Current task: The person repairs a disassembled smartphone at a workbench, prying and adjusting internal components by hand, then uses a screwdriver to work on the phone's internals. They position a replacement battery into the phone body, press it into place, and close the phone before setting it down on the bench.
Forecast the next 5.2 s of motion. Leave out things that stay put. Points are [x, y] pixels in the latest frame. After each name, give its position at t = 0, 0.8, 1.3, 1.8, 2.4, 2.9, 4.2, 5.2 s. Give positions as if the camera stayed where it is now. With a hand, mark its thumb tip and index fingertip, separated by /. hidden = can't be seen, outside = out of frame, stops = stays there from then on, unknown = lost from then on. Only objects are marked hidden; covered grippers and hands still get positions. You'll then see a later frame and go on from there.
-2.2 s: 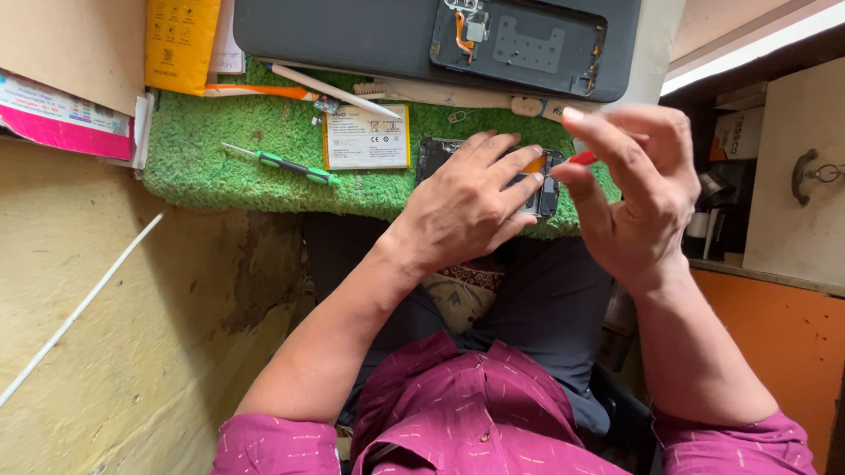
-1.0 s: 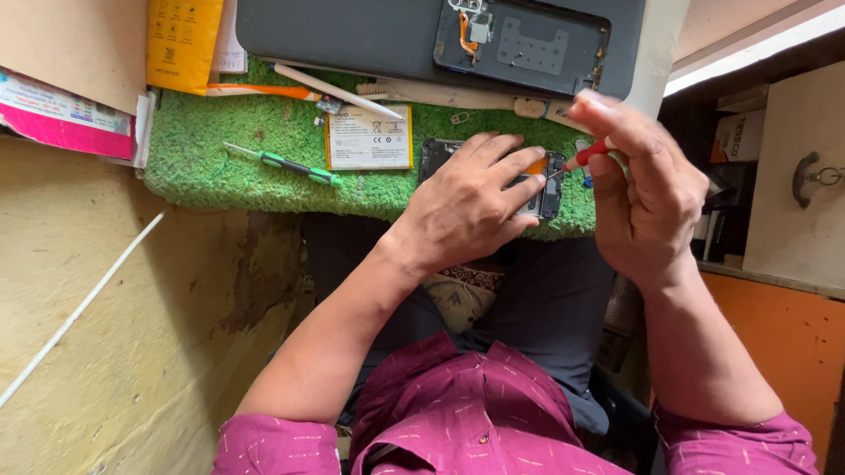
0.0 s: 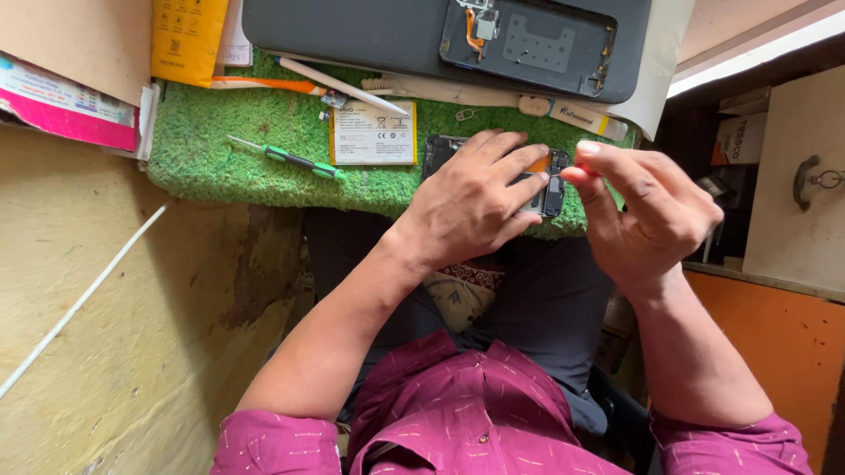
red precision screwdriver: [581, 168] [573, 40] [529, 42] [592, 175] [590, 186] [674, 148] [634, 163] [599, 165]
right hand: [567, 167]/[593, 144] [549, 56]/[551, 51] [541, 63]/[559, 56] [576, 170]/[584, 154] [572, 187]/[577, 173] [646, 148]/[671, 113] [619, 167]/[655, 134] [569, 174]/[602, 138]

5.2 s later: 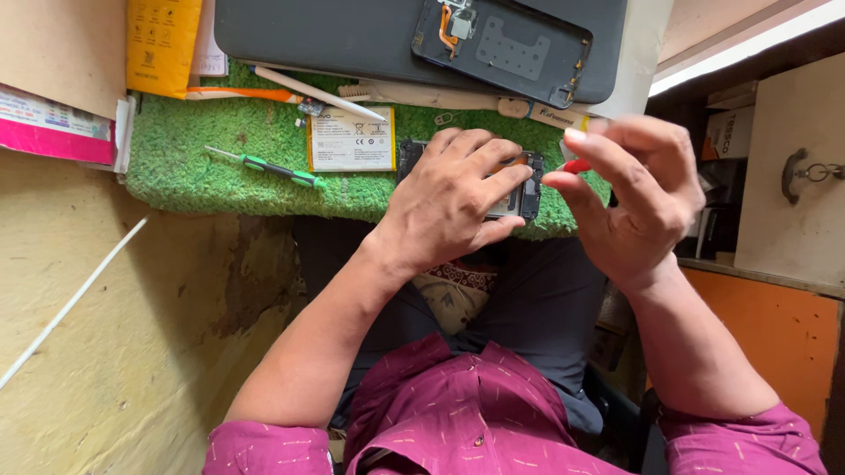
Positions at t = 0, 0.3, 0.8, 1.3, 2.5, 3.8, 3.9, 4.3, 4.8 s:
red precision screwdriver: [576, 166] [580, 170] [574, 159] [566, 159] [562, 180] [494, 58] [512, 55] [584, 191] [576, 203]
right hand: [547, 176]/[577, 139] [555, 165]/[578, 129] [549, 188]/[574, 142] [566, 164]/[568, 132] [544, 178]/[574, 161] [508, 57]/[518, 56] [507, 75]/[518, 69] [557, 170]/[563, 160] [557, 193]/[558, 180]

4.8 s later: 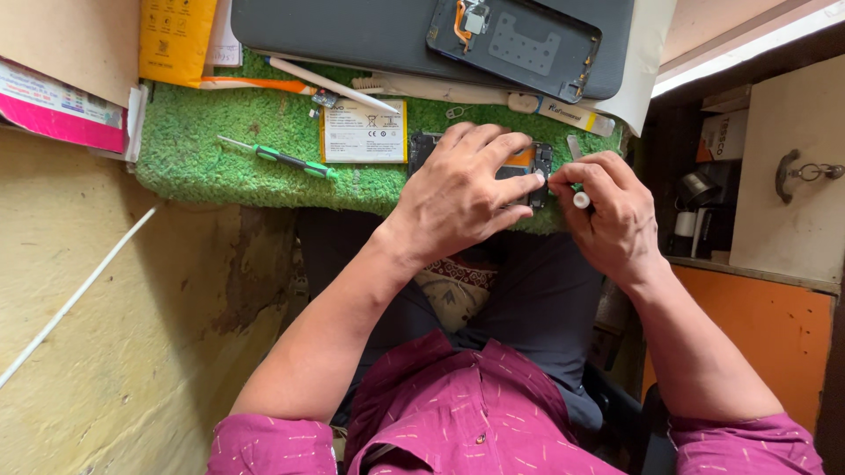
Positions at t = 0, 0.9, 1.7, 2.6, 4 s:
red precision screwdriver: [581, 199] [689, 161] [633, 170] [597, 162] [583, 167]
left hand: [525, 213]/[537, 178] [524, 209]/[540, 181] [521, 207]/[541, 181] [520, 215]/[538, 160] [523, 213]/[534, 155]
right hand: [562, 189]/[564, 176] [656, 156]/[691, 129] [635, 161]/[668, 148] [595, 169]/[606, 123] [586, 170]/[583, 142]

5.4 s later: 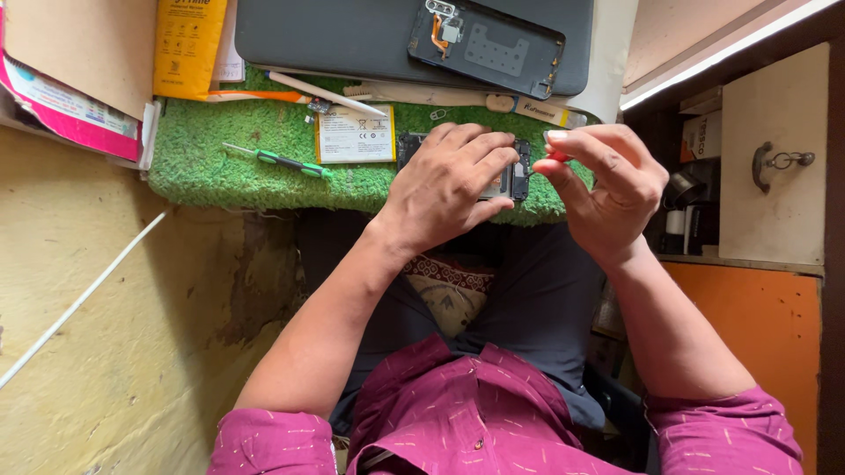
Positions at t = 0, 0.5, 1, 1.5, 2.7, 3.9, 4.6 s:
red precision screwdriver: [557, 154] [506, 130] [504, 114] stops
white phone battery with yellow edges: [355, 135] [355, 135] [371, 132] [355, 137] [531, 145] [512, 157] [495, 160]
left hand: [507, 206]/[511, 153] [474, 193]/[461, 180] [369, 159]/[359, 107] [360, 171]/[355, 101] [469, 184]/[446, 146] [433, 154]/[428, 134] [428, 147]/[430, 137]
right hand: [537, 157]/[556, 127] [520, 139]/[518, 124] [519, 147]/[517, 126] [515, 164]/[514, 142] [559, 143]/[561, 109] [537, 151]/[539, 113] [518, 169]/[514, 130]

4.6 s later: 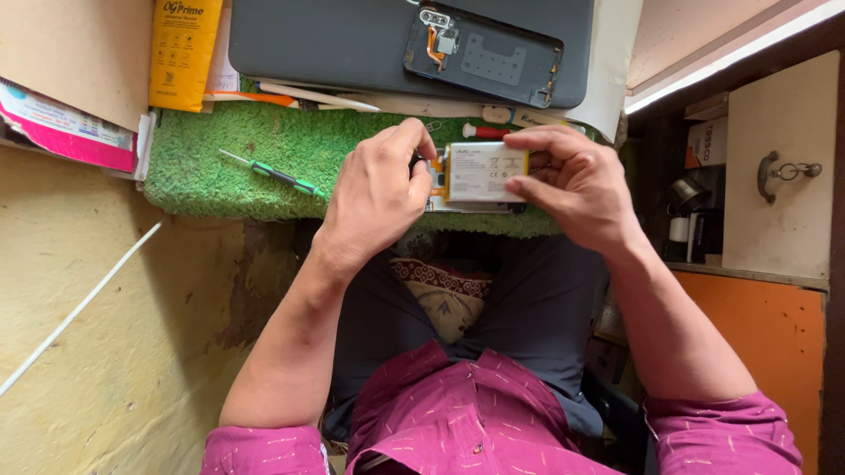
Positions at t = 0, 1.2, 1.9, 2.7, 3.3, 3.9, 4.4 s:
white phone battery with yellow edges: [486, 173] [470, 181] [459, 181] [463, 179] [461, 178] [465, 176] [469, 179]
left hand: [418, 161]/[420, 151] [423, 139]/[406, 144] [421, 137]/[406, 140] [414, 133]/[397, 139] [419, 135]/[401, 141] [426, 143]/[412, 149] [437, 152]/[425, 153]
right hand: [510, 182]/[506, 143] [487, 215]/[485, 148] [486, 208]/[465, 176] [467, 209]/[434, 162] [462, 213]/[432, 166] [473, 218]/[450, 175] [492, 216]/[457, 176]

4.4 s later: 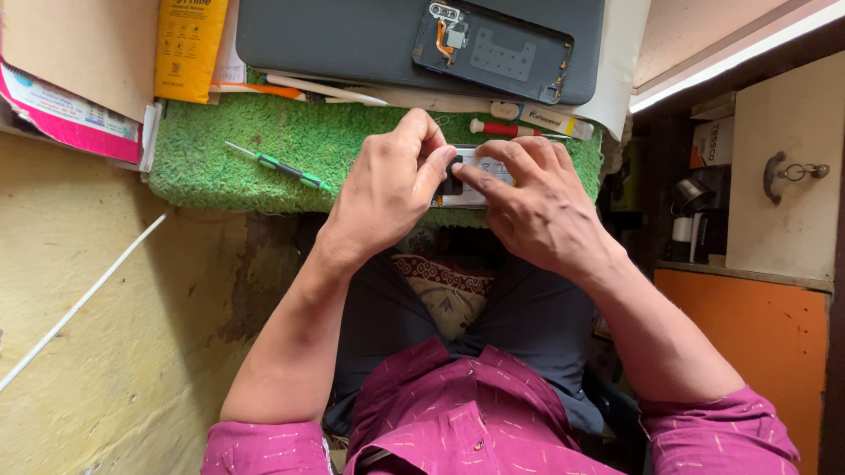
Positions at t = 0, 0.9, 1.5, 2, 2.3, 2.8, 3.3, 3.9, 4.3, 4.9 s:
smartphone body: [467, 177] [465, 177] [468, 175] [468, 161] [467, 163] [467, 161] [469, 171] [475, 154] stops
blue phone back cover with black inside: [492, 51] [492, 51] [499, 49] [516, 50] [491, 112] [488, 131] [472, 152] [480, 141] stops
left hand: [449, 146]/[437, 147] [408, 190]/[386, 147] [412, 212]/[403, 137] [420, 189]/[423, 114] [417, 190]/[422, 113] [426, 189]/[422, 117] [418, 185]/[430, 114] [443, 173]/[443, 107] [465, 170]/[458, 109] [467, 160]/[460, 111]
right hand: [504, 213]/[468, 172] [677, 431]/[700, 430] [536, 120]/[552, 14] [521, 136]/[560, 73] [534, 129]/[548, 108] [531, 139]/[538, 126] [509, 217]/[505, 167] [505, 204]/[522, 170] [503, 199]/[492, 130] [497, 212]/[472, 123]

